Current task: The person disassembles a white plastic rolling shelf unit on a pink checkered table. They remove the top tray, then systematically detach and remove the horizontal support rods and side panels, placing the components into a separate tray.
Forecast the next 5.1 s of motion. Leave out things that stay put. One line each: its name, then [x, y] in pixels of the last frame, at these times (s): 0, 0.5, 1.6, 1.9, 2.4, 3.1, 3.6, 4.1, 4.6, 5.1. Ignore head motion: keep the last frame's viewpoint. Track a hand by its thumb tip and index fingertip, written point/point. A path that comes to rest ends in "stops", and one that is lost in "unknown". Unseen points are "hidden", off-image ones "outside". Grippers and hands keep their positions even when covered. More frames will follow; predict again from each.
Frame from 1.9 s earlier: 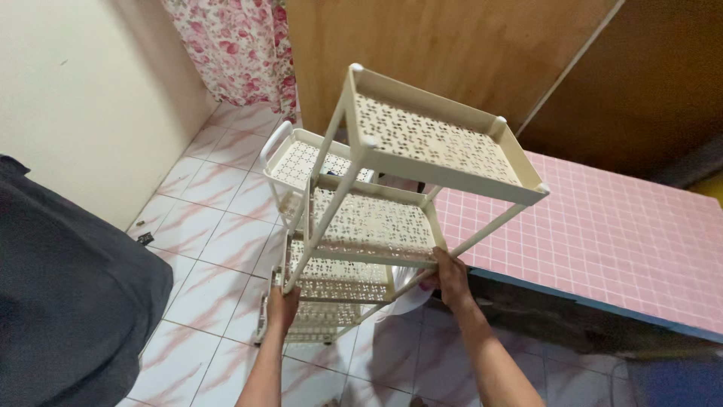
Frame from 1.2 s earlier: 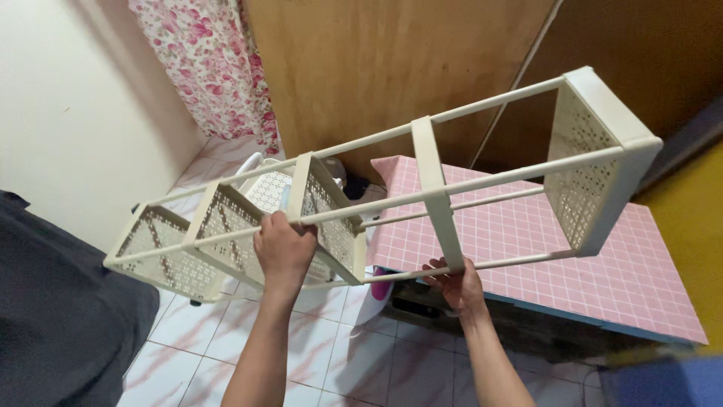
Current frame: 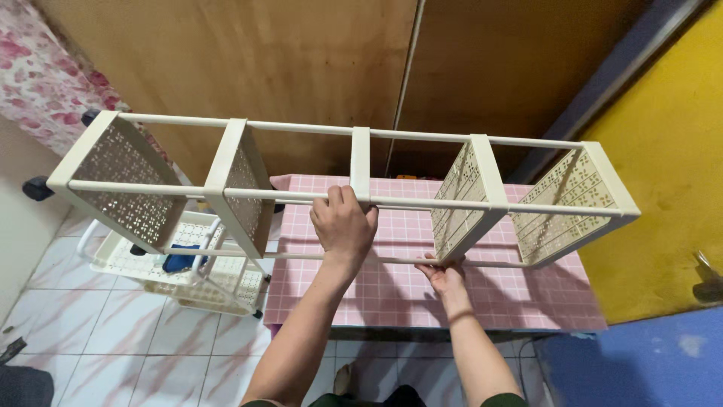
white plastic rolling shelf unit: [360, 201] [381, 202] [370, 211] [370, 209] [372, 197] stops
white perforated plastic tray: [571, 206] [571, 204] [557, 207] [556, 207] [549, 206] stops
small clear spray bottle: hidden [148, 243] [148, 243] [148, 243] [148, 243] [148, 243] [148, 243] [148, 243] [149, 243] [137, 227]
dark blue cloth: [182, 259] [182, 259] [182, 259] [182, 259] [182, 259] [182, 259] [182, 259] [182, 259] [174, 259] [157, 240]
left hand: [372, 207]/[350, 199] [401, 206]/[384, 194] [392, 214]/[374, 199] [393, 220]/[371, 188] [365, 249]/[351, 239] [170, 278]/[151, 265] [137, 271]/[131, 262] [145, 259]/[148, 252] [158, 259]/[164, 250] [144, 243]/[145, 232]
right hand: [454, 248]/[437, 245] [463, 244]/[455, 235] [456, 249]/[451, 249] [451, 254]/[447, 261] [420, 254]/[429, 230] [240, 269]/[248, 242] [177, 270]/[176, 250] [167, 264]/[161, 249] [185, 263]/[184, 251] [163, 247]/[169, 230]

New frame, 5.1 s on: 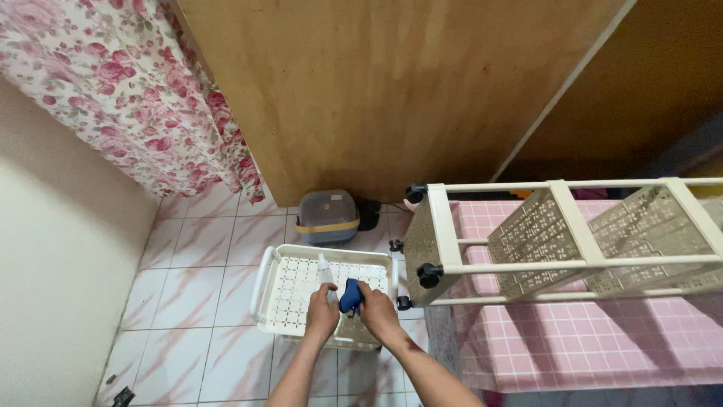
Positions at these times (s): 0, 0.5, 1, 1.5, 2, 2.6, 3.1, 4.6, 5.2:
white plastic rolling shelf unit: [644, 240] [644, 240] [644, 240] [644, 240] [644, 240] [644, 240] [644, 240] [622, 245] [612, 241]
small clear spray bottle: [328, 283] [400, 320] [563, 377] [706, 382] outside outside outside outside outside
dark blue cloth: [351, 296] [450, 336] [626, 399] outside outside outside outside outside outside
left hand: [335, 300]/[333, 287] [409, 344]/[385, 302] outside/[549, 352] outside/[691, 355] outside outside/[710, 309] outside [628, 251]/[619, 252] [626, 240]/[598, 245]
right hand: [363, 305]/[362, 284] [464, 343]/[461, 323] outside/[640, 387] outside outside outside outside outside outside

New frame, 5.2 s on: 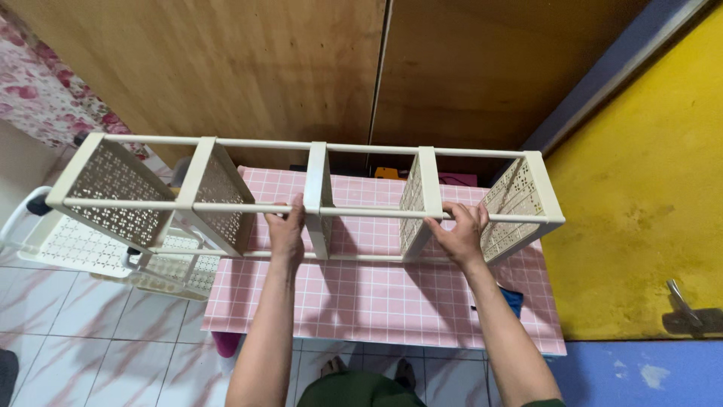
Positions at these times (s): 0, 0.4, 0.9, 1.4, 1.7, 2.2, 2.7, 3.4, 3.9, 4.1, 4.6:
white plastic rolling shelf unit: [319, 203] [306, 203] stops
white perforated plastic tray: [520, 208] [506, 212] [498, 212] [504, 214] stops
left hand: [298, 198]/[284, 202] [287, 200]/[269, 200] [277, 199]/[262, 199] [317, 215]/[292, 213] [441, 238]/[435, 223] [521, 232]/[513, 224] [517, 236]/[507, 229] [522, 229]/[507, 228] [502, 170]/[495, 165] [505, 170]/[498, 166] [514, 172]/[499, 168]
right hand: [424, 221]/[436, 211] [413, 223]/[425, 213] [400, 225]/[413, 216] [424, 223]/[440, 203] [507, 221]/[515, 202] [521, 217]/[520, 209] [521, 214]/[514, 219] [520, 217]/[514, 222] [506, 164]/[500, 167] [507, 164]/[502, 167] [511, 165]/[508, 169]

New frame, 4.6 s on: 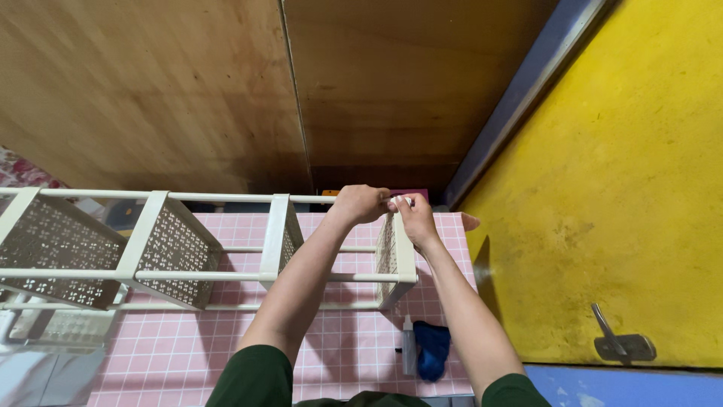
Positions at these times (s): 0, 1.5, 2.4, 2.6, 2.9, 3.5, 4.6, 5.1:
white plastic rolling shelf unit: [172, 254] [171, 248] [174, 242] [168, 240] [164, 245] [167, 262] [184, 265] [179, 271]
white perforated plastic tray: [395, 256] [397, 254] [396, 244] [397, 238] [392, 244] [382, 263] [388, 270] [385, 270]
left hand: [393, 206]/[383, 201] [263, 294]/[238, 296] [167, 285]/[148, 274] [164, 281]/[145, 271] [150, 259]/[132, 246] [158, 256]/[145, 246] [179, 257]/[164, 249] [375, 345]/[366, 327]
right hand: [398, 197]/[398, 199] [393, 299]/[401, 279] [387, 289]/[402, 280] [388, 282]/[405, 271] [391, 268]/[408, 252] [381, 266]/[391, 252] [385, 267]/[389, 255] [389, 310]/[389, 305]

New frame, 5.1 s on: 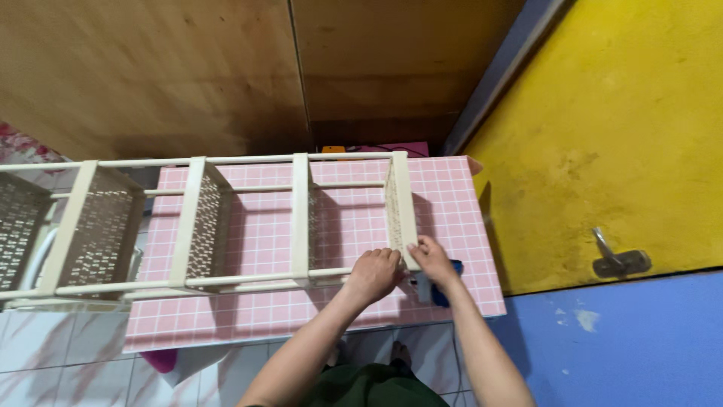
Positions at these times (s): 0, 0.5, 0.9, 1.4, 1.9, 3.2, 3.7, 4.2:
left hand: [404, 275]/[394, 261] [411, 272]/[397, 268] [390, 297]/[383, 286] [387, 279]/[390, 268] [397, 281]/[388, 276] [413, 261]/[397, 257] [391, 156]/[386, 143] [399, 152]/[385, 155]
right hand: [410, 247]/[409, 243] [409, 246]/[405, 243] [412, 277]/[409, 254] [408, 274]/[403, 268] [417, 276]/[405, 267] [413, 249]/[410, 257] [410, 179]/[408, 182] [401, 170]/[402, 176]

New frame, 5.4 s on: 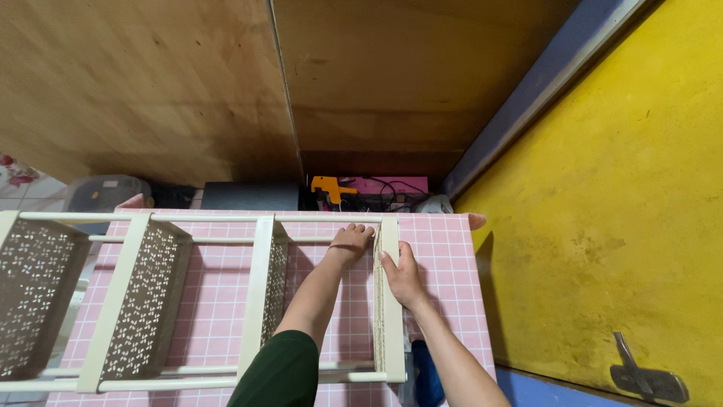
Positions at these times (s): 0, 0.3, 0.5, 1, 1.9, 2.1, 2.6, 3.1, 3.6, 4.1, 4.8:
white perforated plastic tray: [389, 298] [390, 297] [392, 296] [393, 290] [400, 297] [399, 299] [412, 310] [471, 276] [452, 272] [438, 274] [439, 275]
left hand: [370, 243]/[369, 235] [370, 243]/[368, 237] [360, 250]/[366, 239] [385, 387]/[370, 357] [392, 397]/[384, 389] [381, 380]/[374, 359] [390, 382]/[379, 361] [420, 312]/[406, 303] [419, 276]/[414, 273] [403, 279]/[401, 276] [408, 287]/[399, 278]
right hand: [381, 253]/[385, 245] [386, 252]/[390, 245] [387, 252]/[392, 245] [388, 310]/[398, 282] [397, 334]/[393, 321] [397, 337]/[393, 324] [410, 337]/[404, 324] [439, 323]/[442, 305] [432, 307]/[441, 294] [473, 309]/[471, 301] [471, 312]/[476, 305]

